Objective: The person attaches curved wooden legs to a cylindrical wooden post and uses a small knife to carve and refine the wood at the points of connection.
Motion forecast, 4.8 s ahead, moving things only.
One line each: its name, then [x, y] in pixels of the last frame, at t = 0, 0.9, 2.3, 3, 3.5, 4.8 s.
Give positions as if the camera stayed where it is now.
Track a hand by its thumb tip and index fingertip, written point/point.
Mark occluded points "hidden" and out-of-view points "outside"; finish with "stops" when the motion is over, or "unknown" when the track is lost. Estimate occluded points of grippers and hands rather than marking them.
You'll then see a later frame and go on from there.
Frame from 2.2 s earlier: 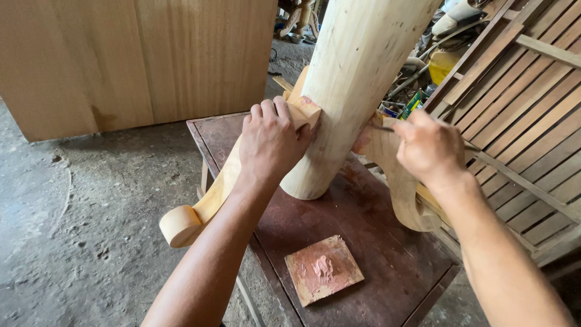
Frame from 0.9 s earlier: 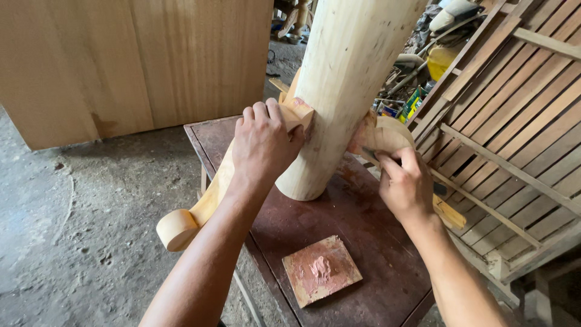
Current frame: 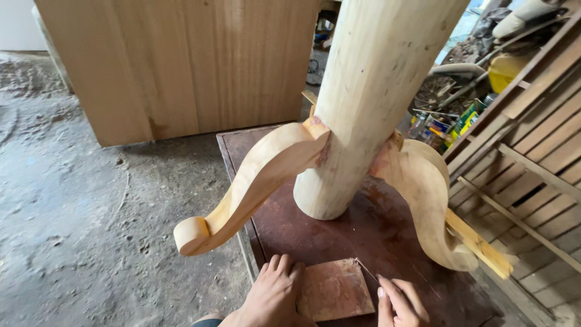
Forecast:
small knife: [374, 278] [351, 304] [444, 101] [409, 90] [411, 90] [458, 80]
left hand: outside/[301, 263] [318, 326]/[298, 255] [327, 152]/[306, 123] [327, 154]/[305, 127] stops
right hand: [382, 288]/[381, 277] [355, 317]/[346, 295] [440, 109]/[436, 86] [412, 101]/[407, 84] [422, 95]/[409, 87] [454, 95]/[462, 72]

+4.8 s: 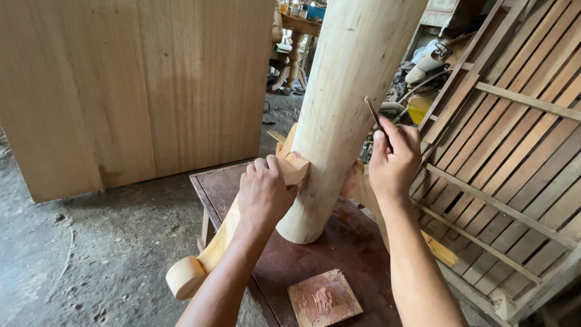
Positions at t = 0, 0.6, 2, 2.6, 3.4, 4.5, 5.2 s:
small knife: [379, 124] [369, 119] [377, 119] [373, 119] [387, 125] [387, 224] [345, 261]
right hand: [380, 133]/[381, 119] [371, 130]/[373, 116] [381, 127]/[374, 121] [375, 123]/[368, 112] [389, 133]/[393, 124] [392, 230]/[392, 225] [351, 268]/[352, 262]

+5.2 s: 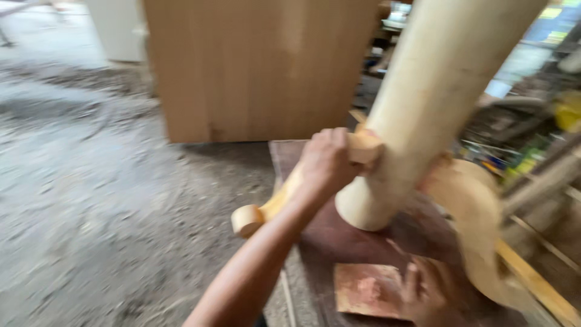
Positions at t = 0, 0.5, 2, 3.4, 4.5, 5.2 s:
small knife: [405, 257] [405, 253] [406, 253] hidden [438, 240] [443, 199]
square board with pink putty: [370, 290] [370, 290] [370, 290] [370, 290] [377, 265] [371, 261]
left hand: [366, 165]/[345, 141] [361, 165]/[339, 137] [361, 164]/[339, 139] [369, 167]/[345, 139] [360, 295]/[351, 232] [357, 290]/[346, 231]
right hand: [410, 267]/[413, 261] [414, 261]/[415, 256] [411, 264]/[411, 253] [424, 236]/[420, 228] [441, 252]/[444, 242] [445, 208]/[450, 196]

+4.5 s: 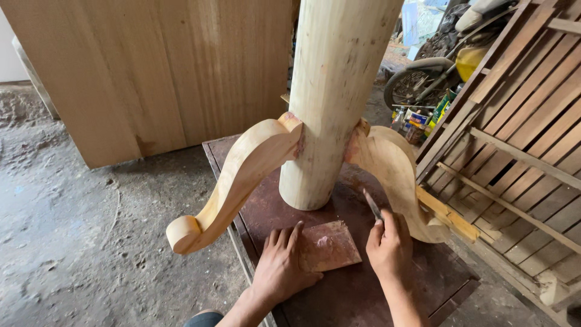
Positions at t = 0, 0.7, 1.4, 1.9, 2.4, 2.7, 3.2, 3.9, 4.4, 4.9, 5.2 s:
small knife: [375, 209] [373, 170] [367, 176] [437, 190] [477, 134] [445, 122] [393, 148] [396, 117] [401, 118] [402, 105] [392, 110]
square board with pink putty: [327, 246] [321, 243] [325, 236] [311, 297] [305, 206] [391, 122] [354, 205] [559, 44] [559, 34] [578, 26] [578, 38]
left hand: [317, 278]/[297, 220] [313, 275]/[292, 220] [317, 269]/[291, 216] [293, 319]/[246, 269] [277, 257]/[212, 217] [374, 179]/[261, 138] [348, 285]/[310, 272] outside/[505, 120] outside/[512, 110] outside/[521, 101] outside/[515, 114]
right hand: [379, 219]/[381, 209] [376, 178]/[378, 166] [373, 187]/[376, 178] [458, 203]/[452, 186] [504, 140]/[490, 134] [467, 127]/[454, 122] [411, 148]/[396, 144] [409, 121]/[393, 113] [406, 121]/[391, 113] [408, 113]/[394, 102] [408, 113]/[391, 105]

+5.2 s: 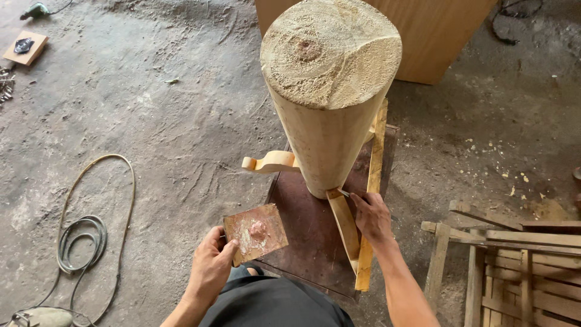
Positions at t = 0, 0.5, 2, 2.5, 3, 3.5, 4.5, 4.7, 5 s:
small knife: [351, 196] [350, 198] [346, 197] [268, 207] [174, 219] [120, 178] [134, 88] [129, 95] [166, 129]
square board with pink putty: [256, 233] [250, 233] [238, 234] [224, 226] [151, 230] [133, 195] [157, 83] [164, 78] [188, 70]
left hand: [237, 240]/[239, 231] [229, 241]/[232, 232] [212, 236]/[220, 232] [205, 237]/[204, 226] [138, 230]/[138, 222] [136, 184]/[139, 177] [138, 73]/[154, 74] [147, 66]/[164, 70] [176, 52]/[190, 60]
right hand: [360, 205]/[352, 194] [359, 206]/[351, 196] [353, 207]/[346, 195] [280, 213]/[273, 204] [182, 211]/[172, 201] [131, 185]/[123, 173] [128, 98]/[134, 92] [121, 105]/[126, 101] [157, 132]/[164, 131]

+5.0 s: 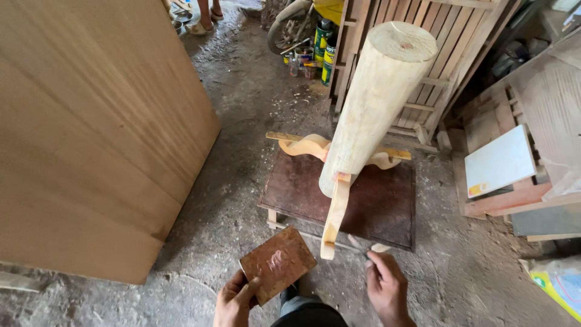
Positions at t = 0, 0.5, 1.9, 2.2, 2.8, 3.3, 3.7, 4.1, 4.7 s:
small knife: [365, 253] [341, 181] [251, 177] [256, 185] [344, 208] [342, 211] [344, 212] [345, 205] [307, 201]
square board with pink putty: [278, 264] [269, 209] [247, 165] [262, 162] [287, 161] [289, 157] [290, 155] [290, 153] [288, 149]
left hand: [255, 280]/[259, 269] [250, 215]/[254, 213] [226, 164]/[235, 163] [242, 160]/[249, 161] [271, 153]/[276, 154] [273, 148]/[279, 149] [276, 146]/[281, 148] [274, 146]/[279, 147] [271, 137]/[276, 141]
right hand: [369, 264]/[369, 253] [346, 186]/[346, 177] [249, 186]/[250, 171] [262, 192]/[264, 180] [340, 209]/[349, 207] [339, 209]/[348, 208] [339, 208]/[348, 207] [337, 205]/[346, 204] [300, 207]/[307, 203]

